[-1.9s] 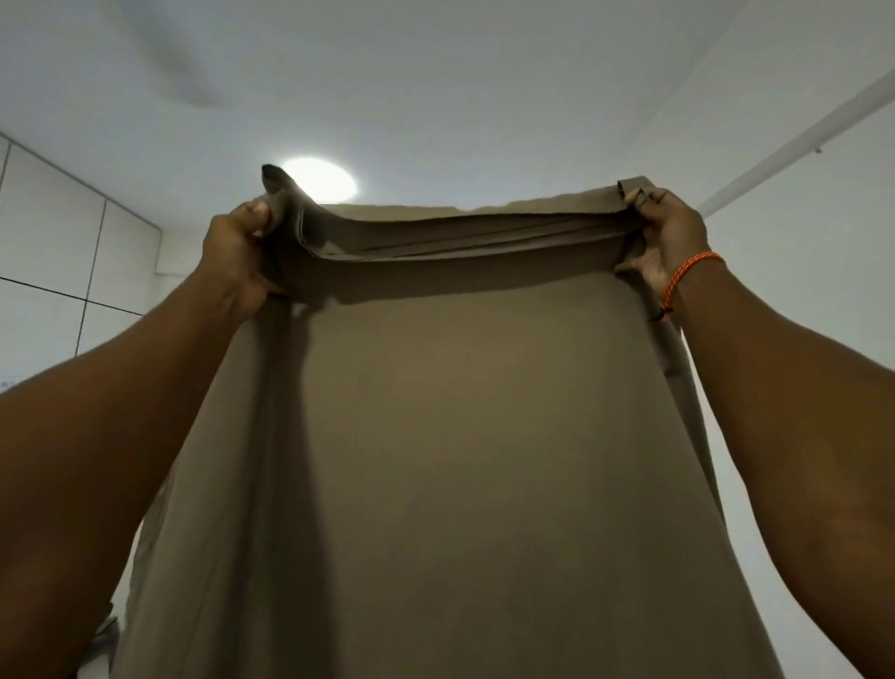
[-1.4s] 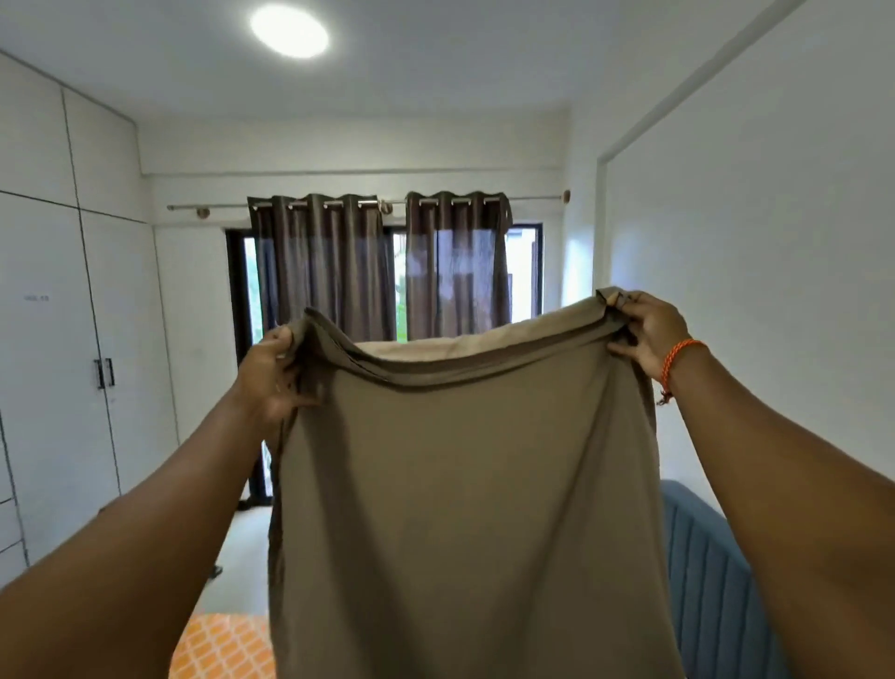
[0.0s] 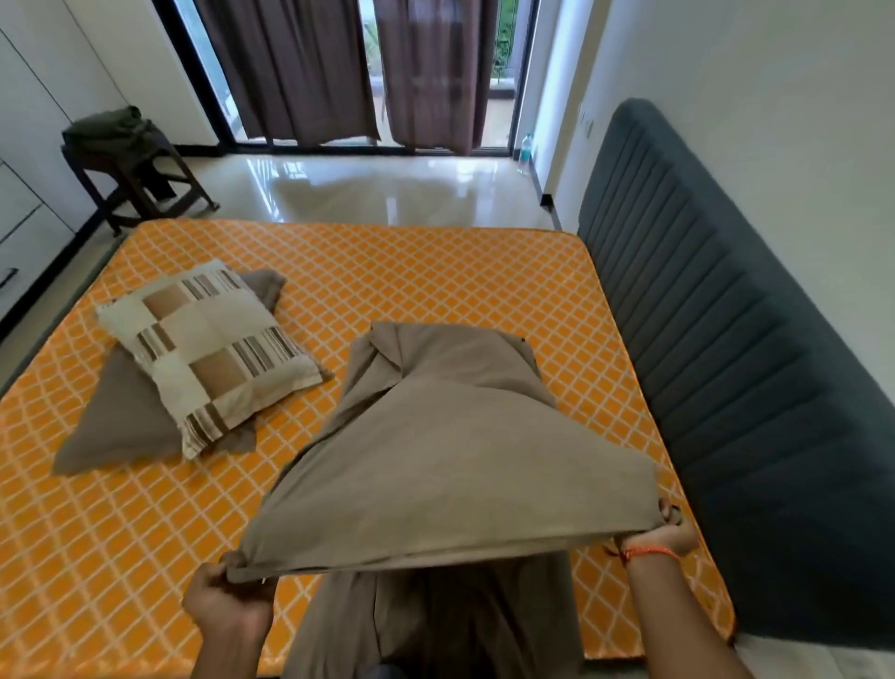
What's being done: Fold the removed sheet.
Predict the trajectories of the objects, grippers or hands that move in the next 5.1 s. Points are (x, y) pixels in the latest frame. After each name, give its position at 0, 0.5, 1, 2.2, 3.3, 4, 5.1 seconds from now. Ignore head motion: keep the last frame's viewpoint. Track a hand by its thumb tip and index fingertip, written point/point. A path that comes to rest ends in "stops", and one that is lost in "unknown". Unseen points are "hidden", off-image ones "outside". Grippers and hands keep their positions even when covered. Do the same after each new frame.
taupe bed sheet: hidden hidden (447, 664) (456, 510) (417, 467) (405, 468) (444, 501)

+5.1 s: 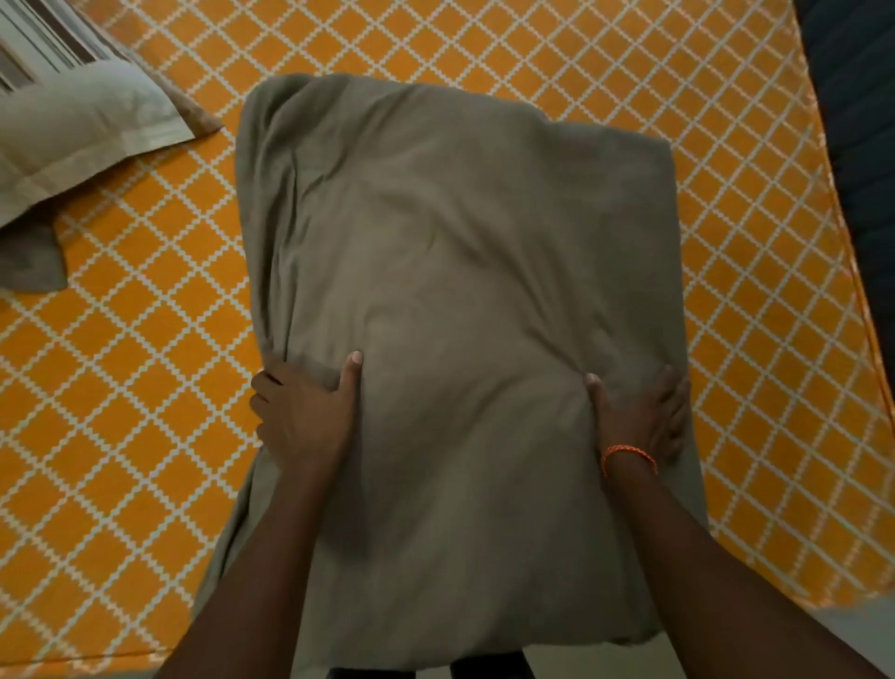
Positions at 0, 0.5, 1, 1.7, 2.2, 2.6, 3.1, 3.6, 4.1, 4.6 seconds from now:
taupe bed sheet: (468, 371) (489, 383) (481, 405) (479, 486) (500, 516) (491, 498) (560, 484) hidden (548, 421) (533, 423)
left hand: (356, 354)/(273, 365) (361, 371)/(352, 395) (365, 385)/(349, 397) (300, 410)/(291, 444) (309, 473)/(307, 446) (295, 390)/(240, 414) outside unknown
right hand: (587, 379)/(669, 371) (635, 396)/(676, 411) (566, 428)/(562, 413) (653, 422)/(659, 390) (699, 497)/(677, 446) (708, 392)/(716, 367) outside unknown

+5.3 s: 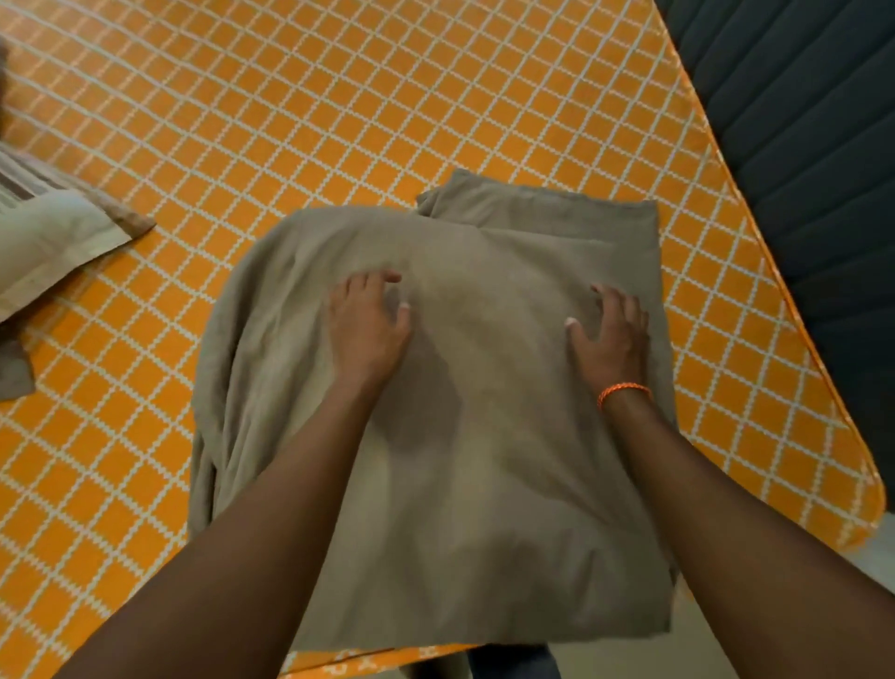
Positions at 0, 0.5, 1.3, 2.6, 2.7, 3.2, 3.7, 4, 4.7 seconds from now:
taupe bed sheet: (454, 420) (501, 377) (484, 360) (472, 399) (450, 394) (441, 409) (430, 418) (431, 416) (441, 414)
left hand: (403, 308)/(396, 284) (548, 268)/(538, 240) (519, 235)/(520, 225) (495, 296)/(499, 279) (469, 294)/(471, 275) (337, 364)/(318, 329) (338, 349)/(315, 320) (293, 353)/(232, 336) (324, 383)/(316, 400)
right hand: (571, 324)/(595, 290) (564, 277)/(603, 240) (590, 249)/(580, 236) (603, 334)/(590, 332) (616, 337)/(614, 338) (561, 384)/(598, 356) (523, 434)/(558, 414) (570, 411)/(614, 385) (556, 405)/(560, 388)

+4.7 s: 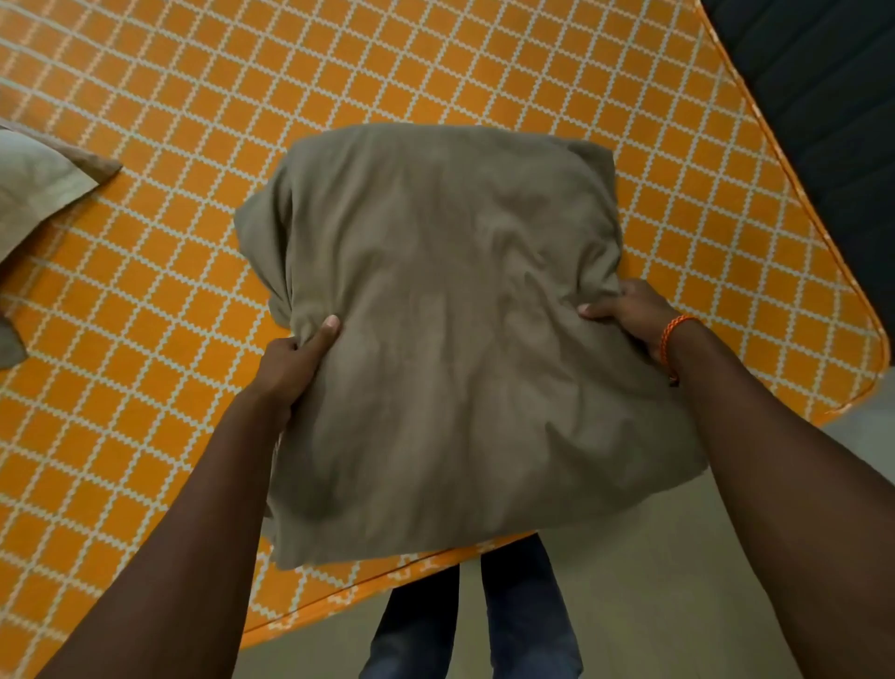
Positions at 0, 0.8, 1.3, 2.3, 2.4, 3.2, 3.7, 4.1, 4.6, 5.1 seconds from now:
taupe bed sheet: (461, 336) (471, 299) (465, 338) (461, 338) (461, 342) (452, 346) (446, 332) (489, 328) (456, 347) (456, 353)
left hand: (335, 317)/(327, 341) (236, 198)/(251, 238) (238, 392)/(254, 407) (462, 265)/(434, 235) (462, 272)/(438, 251) (433, 242)/(409, 268) (371, 215)/(356, 229) (386, 294)/(374, 256) (290, 297)/(276, 264) (369, 332)/(364, 291)
right hand: (578, 311)/(578, 295) (660, 183)/(650, 169) (650, 402)/(654, 399) (504, 282)/(510, 209) (504, 276)/(500, 224) (487, 244)/(499, 260) (500, 230)/(511, 206) (401, 309)/(405, 272) (600, 283)/(615, 252) (375, 329)/(377, 287)

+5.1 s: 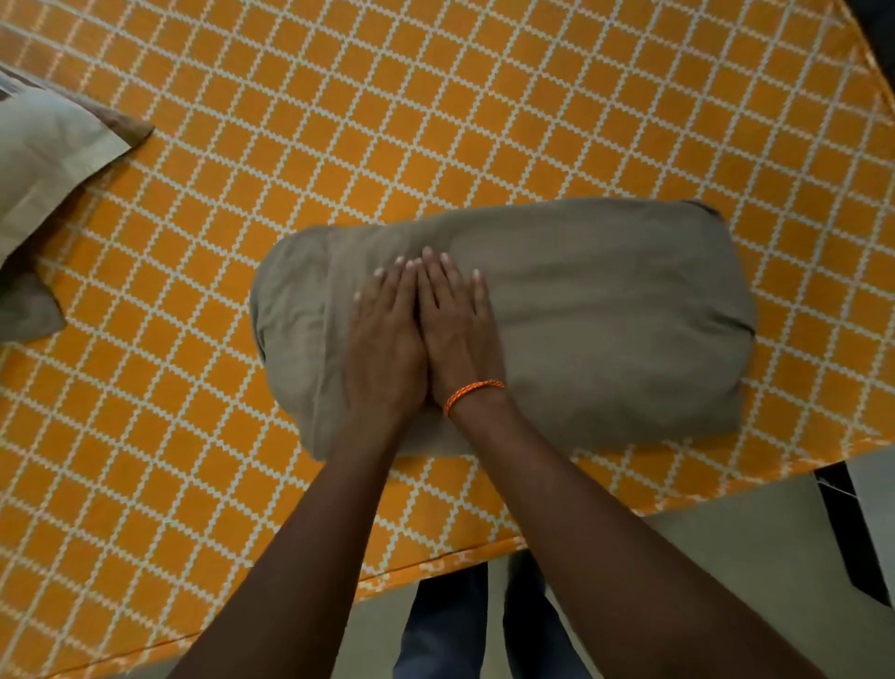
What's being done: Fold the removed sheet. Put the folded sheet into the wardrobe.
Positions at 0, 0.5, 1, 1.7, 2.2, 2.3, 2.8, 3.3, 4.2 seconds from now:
taupe bed sheet: (517, 329) (517, 329) (517, 329) (517, 329) (510, 346) (502, 347) (508, 344) (502, 361) hidden
left hand: (411, 312)/(406, 268) (369, 322)/(336, 279) (348, 328)/(314, 279) (367, 307)/(319, 284) (354, 275)/(327, 334) (346, 277)/(347, 332) (385, 313)/(324, 346) (361, 328)/(370, 349) outside
right hand: (417, 309)/(421, 264) (622, 317)/(634, 270) (598, 323)/(638, 289) (646, 346)/(658, 298) (638, 310)/(718, 279) (643, 302)/(689, 286) (636, 316)/(662, 298) (641, 338)/(657, 322) outside/(876, 642)

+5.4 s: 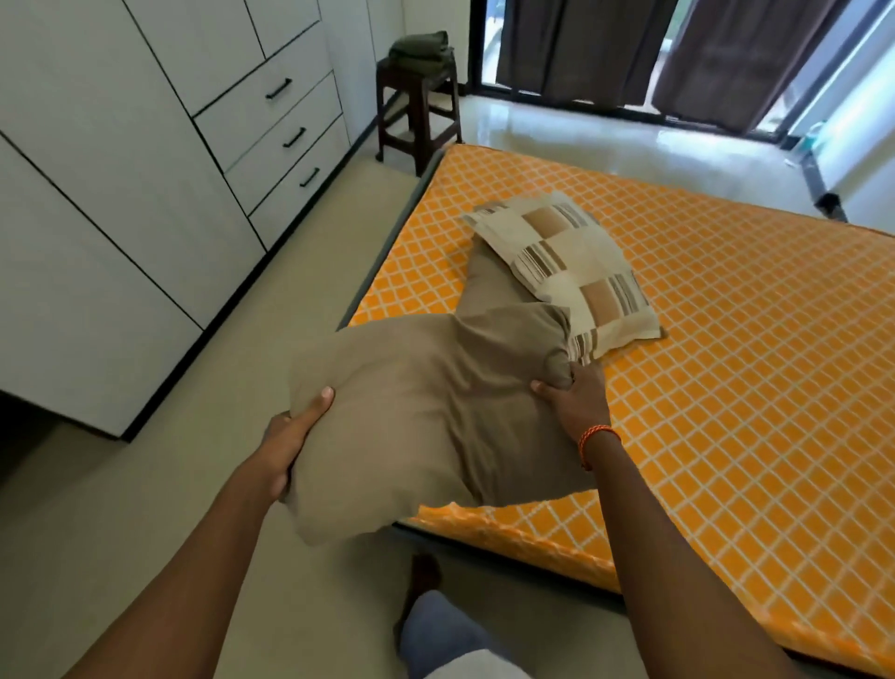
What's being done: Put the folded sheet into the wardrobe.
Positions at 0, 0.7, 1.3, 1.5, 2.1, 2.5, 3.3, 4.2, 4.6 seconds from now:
taupe bed sheet: (434, 417) (293, 320) (199, 240) (217, 211) (257, 72) (265, 25) outside outside outside
white wardrobe door with black handle: (284, 20) (284, 20) (284, 20) (284, 20) (284, 20) (284, 20) (284, 20) outside outside
left hand: (335, 387)/(335, 403) (207, 267)/(219, 293) (133, 184)/(143, 201) (154, 161)/(165, 184) (208, 34)/(213, 56) outside/(231, 11) outside outside outside
right hand: (532, 384)/(548, 378) (372, 316)/(390, 317) (268, 238)/(279, 243) (280, 202)/(287, 205) (303, 47)/(312, 55) outside/(310, 9) outside outside outside

